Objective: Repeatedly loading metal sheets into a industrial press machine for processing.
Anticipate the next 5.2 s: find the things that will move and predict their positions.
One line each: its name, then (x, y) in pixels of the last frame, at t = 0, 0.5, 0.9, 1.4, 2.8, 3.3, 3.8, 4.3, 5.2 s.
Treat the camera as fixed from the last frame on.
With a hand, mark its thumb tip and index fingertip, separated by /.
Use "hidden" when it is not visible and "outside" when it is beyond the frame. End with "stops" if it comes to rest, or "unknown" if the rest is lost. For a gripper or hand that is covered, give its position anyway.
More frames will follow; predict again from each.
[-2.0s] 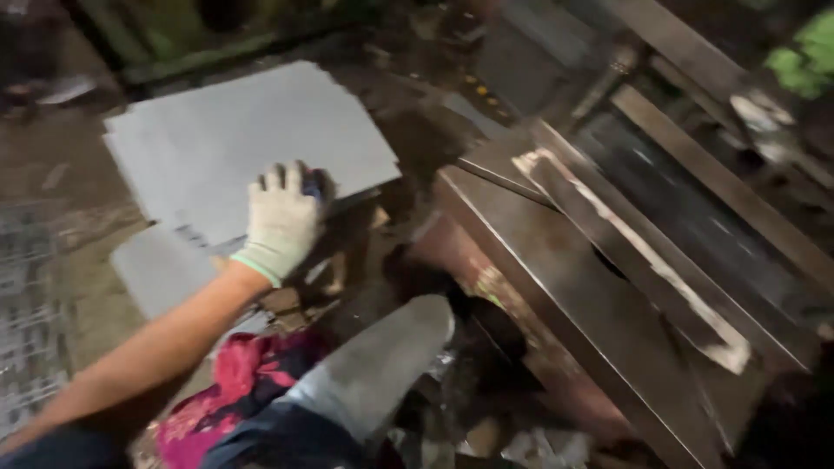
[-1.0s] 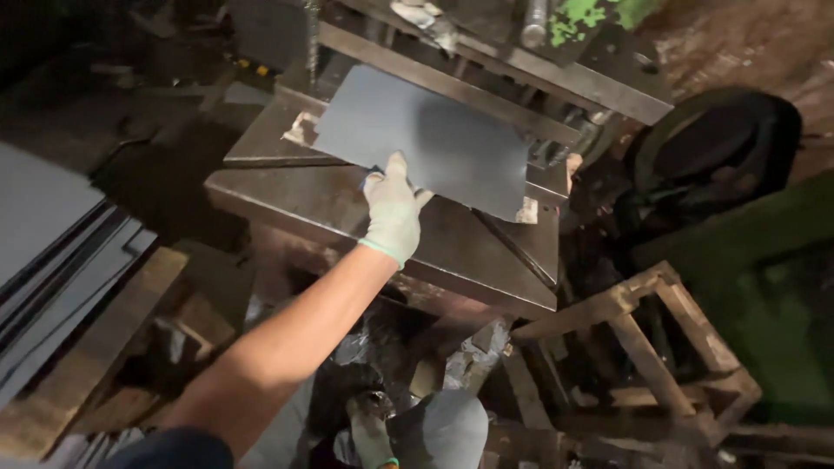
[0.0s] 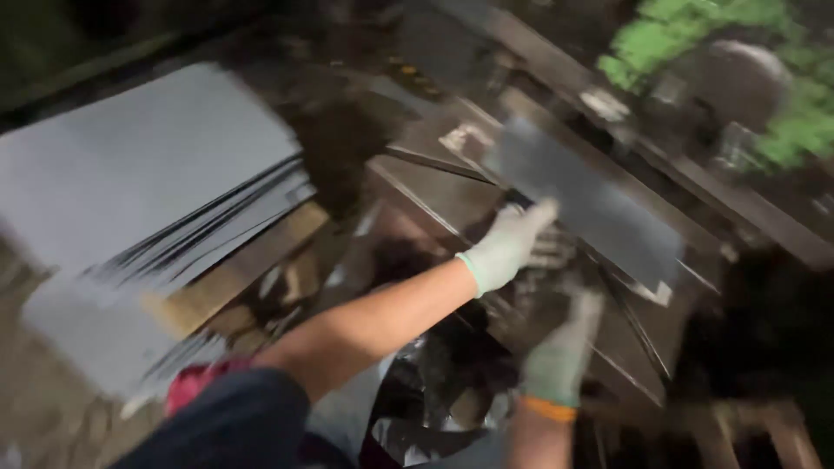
gray metal sheet: (586, 202) (591, 211) (566, 218) (468, 327) (475, 263) (587, 208) (586, 210) (593, 216) (506, 277)
gray metal sheet: (143, 169) (148, 174) (161, 104) (572, 195) (610, 212) (457, 324) (433, 345) (461, 338) (576, 206)
left hand: (546, 205)/(549, 216) (235, 227)/(199, 184) (135, 95)/(142, 127) (543, 207)/(527, 211) (433, 217)/(437, 229) (557, 215)/(556, 220) (559, 218)/(561, 223) (488, 272)/(453, 272) (559, 214)/(547, 218)
right hand: (582, 322)/(578, 301) (626, 252)/(604, 230) (582, 279)/(576, 261) (479, 393)/(484, 372) (626, 263)/(592, 241) (482, 392)/(470, 369) (459, 423)/(446, 396) (515, 390)/(513, 371) (515, 342)/(506, 325)

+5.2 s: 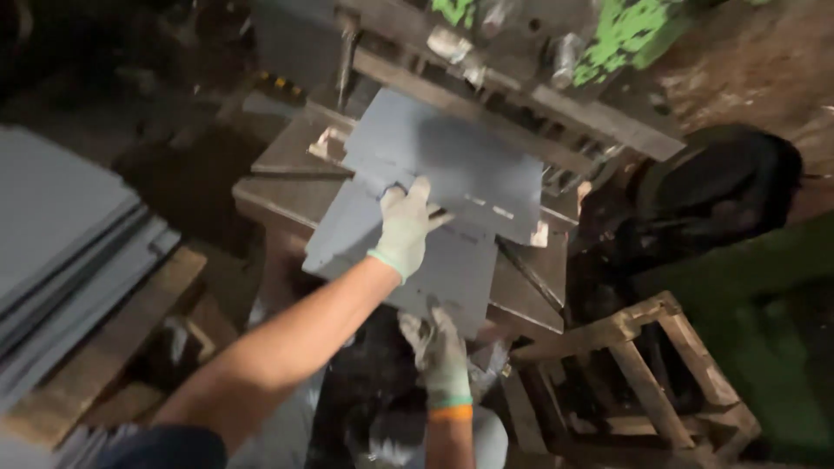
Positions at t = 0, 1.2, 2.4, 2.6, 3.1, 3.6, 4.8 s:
gray metal sheet: (446, 163) (467, 166) (410, 259) stops
gray metal sheet: (46, 215) outside (450, 168) (456, 167) (462, 184) (444, 201) (378, 324)
gray metal sheet: hidden hidden (84, 241) (84, 241) (84, 241) outside (446, 163)
left hand: (425, 177)/(419, 184) (87, 321)/(23, 296) (432, 183)/(427, 194) (439, 181)/(433, 194) (367, 210)/(371, 223) (28, 325)/(6, 301) (435, 183)/(424, 190)
right hand: (438, 311)/(427, 298) (484, 222)/(472, 210) (426, 324)/(429, 311) (432, 319)/(426, 309) (504, 230)/(477, 217) (466, 236)/(455, 224) (397, 399)/(409, 375)

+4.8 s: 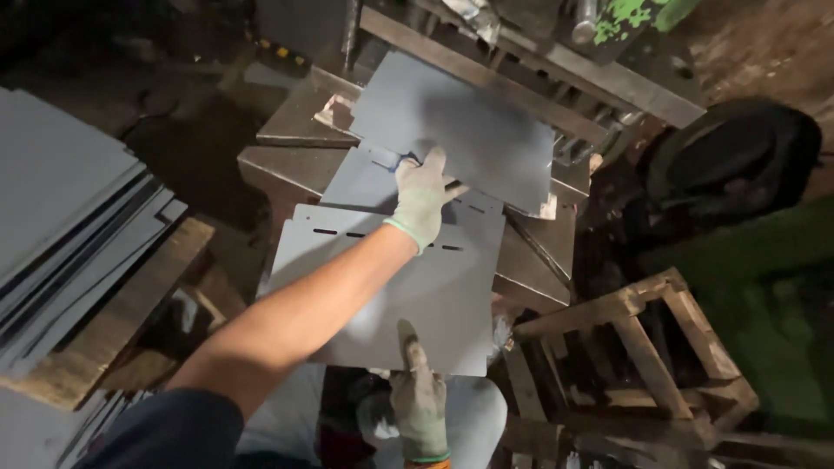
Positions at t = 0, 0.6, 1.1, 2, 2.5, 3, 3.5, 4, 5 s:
gray metal sheet: (380, 293) (351, 287) (398, 149) (448, 152) (477, 157) (395, 248) (401, 243) (401, 243) hidden
gray metal sheet: (453, 133) (458, 149) (429, 250) (369, 334) (334, 247) (446, 149) (442, 151) (450, 162) (391, 261)
gray metal sheet: (52, 176) (52, 176) (52, 176) (52, 176) (52, 176) (52, 176) (52, 176) (52, 176) outside
left hand: (442, 154)/(430, 162) (328, 234)/(326, 251) (370, 156)/(365, 161) (432, 162)/(428, 173) (292, 203)/(298, 224) (421, 162)/(416, 164) (427, 164)/(422, 169) (432, 167)/(435, 169) outside
right hand: (398, 368)/(410, 344) (466, 277)/(451, 255) (428, 300)/(413, 286) (408, 394)/(396, 371) (491, 214)/(464, 207) (430, 310)/(411, 307) (419, 302)/(406, 300) (451, 279)/(435, 275) (414, 316)/(411, 294)

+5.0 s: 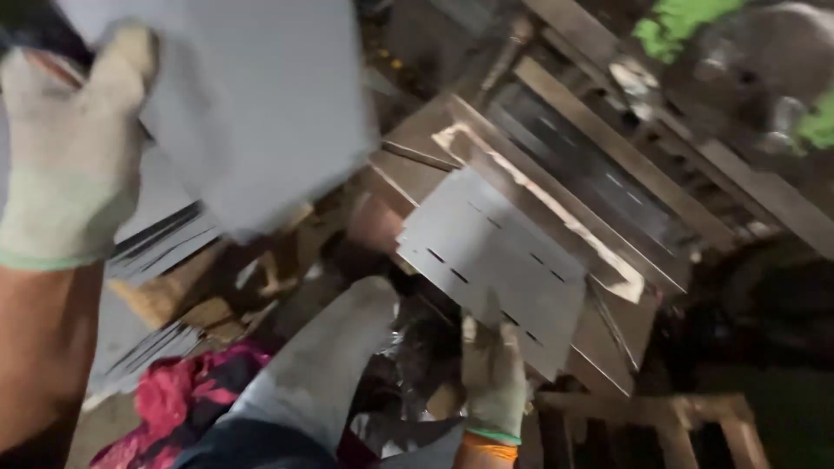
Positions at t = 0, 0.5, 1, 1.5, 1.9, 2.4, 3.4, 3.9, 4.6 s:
gray metal sheet: (235, 98) (556, 189) (570, 194) (596, 206) (588, 212) (524, 284) (455, 339) (460, 312) (560, 196)
gray metal sheet: hidden (248, 153) (248, 153) (248, 153) (107, 199) (321, 130) (582, 207) (589, 222) (475, 298)
left hand: (172, 86)/(184, 116) (540, 200)/(529, 204) (556, 204)/(539, 212) (551, 209)/(545, 210) (226, 234)/(174, 189) (269, 145)/(267, 208) (560, 214)/(546, 222) (476, 253)/(456, 269) (533, 195)/(522, 200)
right hand: (496, 325)/(493, 304) (492, 332)/(484, 316) (491, 335)/(471, 322) (627, 267)/(606, 253) (624, 250)/(599, 233) (534, 335)/(512, 330) (473, 416)/(469, 395) (572, 346)/(559, 324) (506, 352)/(490, 332)

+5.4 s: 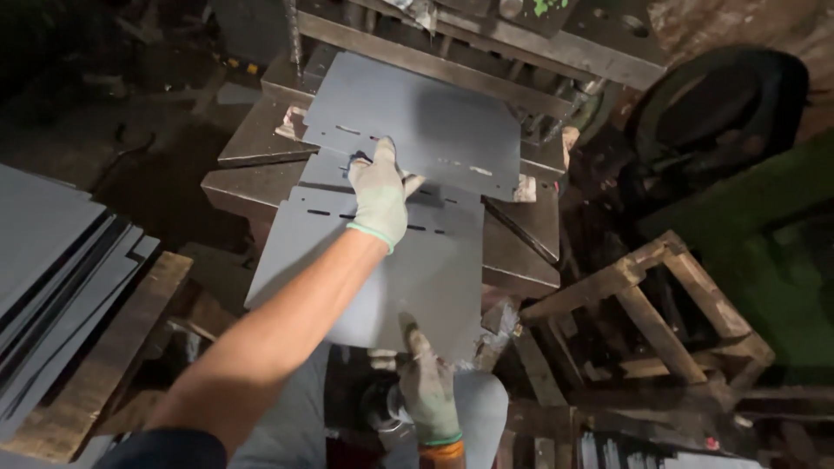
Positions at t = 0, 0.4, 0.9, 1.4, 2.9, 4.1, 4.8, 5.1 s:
gray metal sheet: (414, 128) (424, 139) (430, 131) (385, 240) (359, 255) hidden hidden hidden
gray metal sheet: (367, 276) (367, 298) (288, 251) (404, 132) (409, 186) (346, 270) stops
gray metal sheet: (33, 234) (33, 234) (33, 234) (33, 234) outside (417, 158) (429, 155) (463, 172)
left hand: (387, 143)/(386, 154) (396, 141)/(391, 150) (255, 232)/(270, 229) (378, 152)/(375, 156) (62, 335)/outside (396, 174)/(394, 180) (404, 168)/(402, 171) (193, 252)/(149, 243)
right hand: (421, 340)/(412, 321) (420, 369)/(413, 346) (487, 202)/(449, 191) (422, 293)/(416, 276) (453, 235)/(440, 221) (408, 309)/(401, 297) (434, 286)/(413, 287) (489, 195)/(463, 181)

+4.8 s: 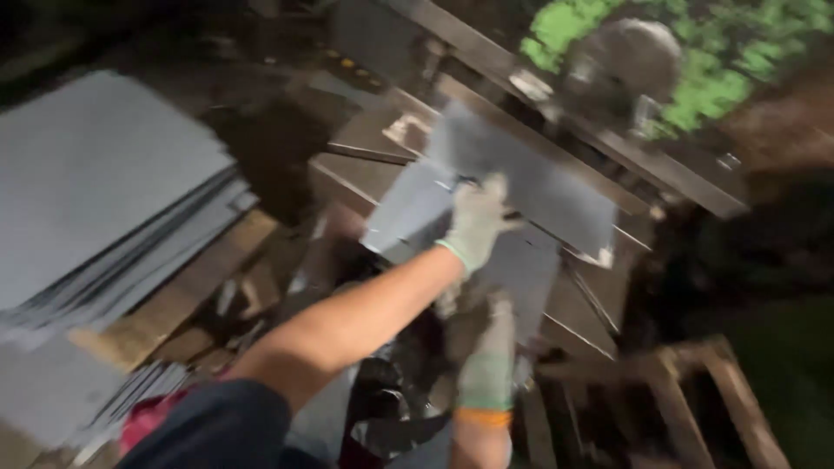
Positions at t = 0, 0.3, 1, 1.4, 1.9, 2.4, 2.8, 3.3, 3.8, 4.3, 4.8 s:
gray metal sheet: (524, 180) (532, 206) (457, 298) (442, 319) (439, 331) (445, 325) (425, 227) (450, 216) (522, 190) (521, 192) (540, 195)
gray metal sheet: (98, 182) (98, 182) (256, 141) (520, 192) (514, 185) (522, 200) (535, 190) (534, 283) (377, 360) (381, 369) (396, 281)
left hand: (501, 185)/(494, 187) (323, 202)/(284, 185) (228, 163)/(244, 177) (500, 203)/(487, 204) (500, 198)/(487, 199) (441, 252)/(424, 252) (352, 197)/(364, 203) (389, 196)/(395, 193) (498, 196)/(487, 199) (496, 191)/(487, 194) (388, 236)/(376, 252)
right hand: (498, 295)/(477, 291) (569, 228)/(547, 210) (477, 341)/(475, 318) (456, 378)/(447, 356) (441, 394)/(443, 375) (482, 361)/(481, 339) (525, 251)/(514, 234) (541, 319)/(540, 313) (464, 430)/(462, 422) (469, 425)/(466, 421) (575, 274)/(533, 263)

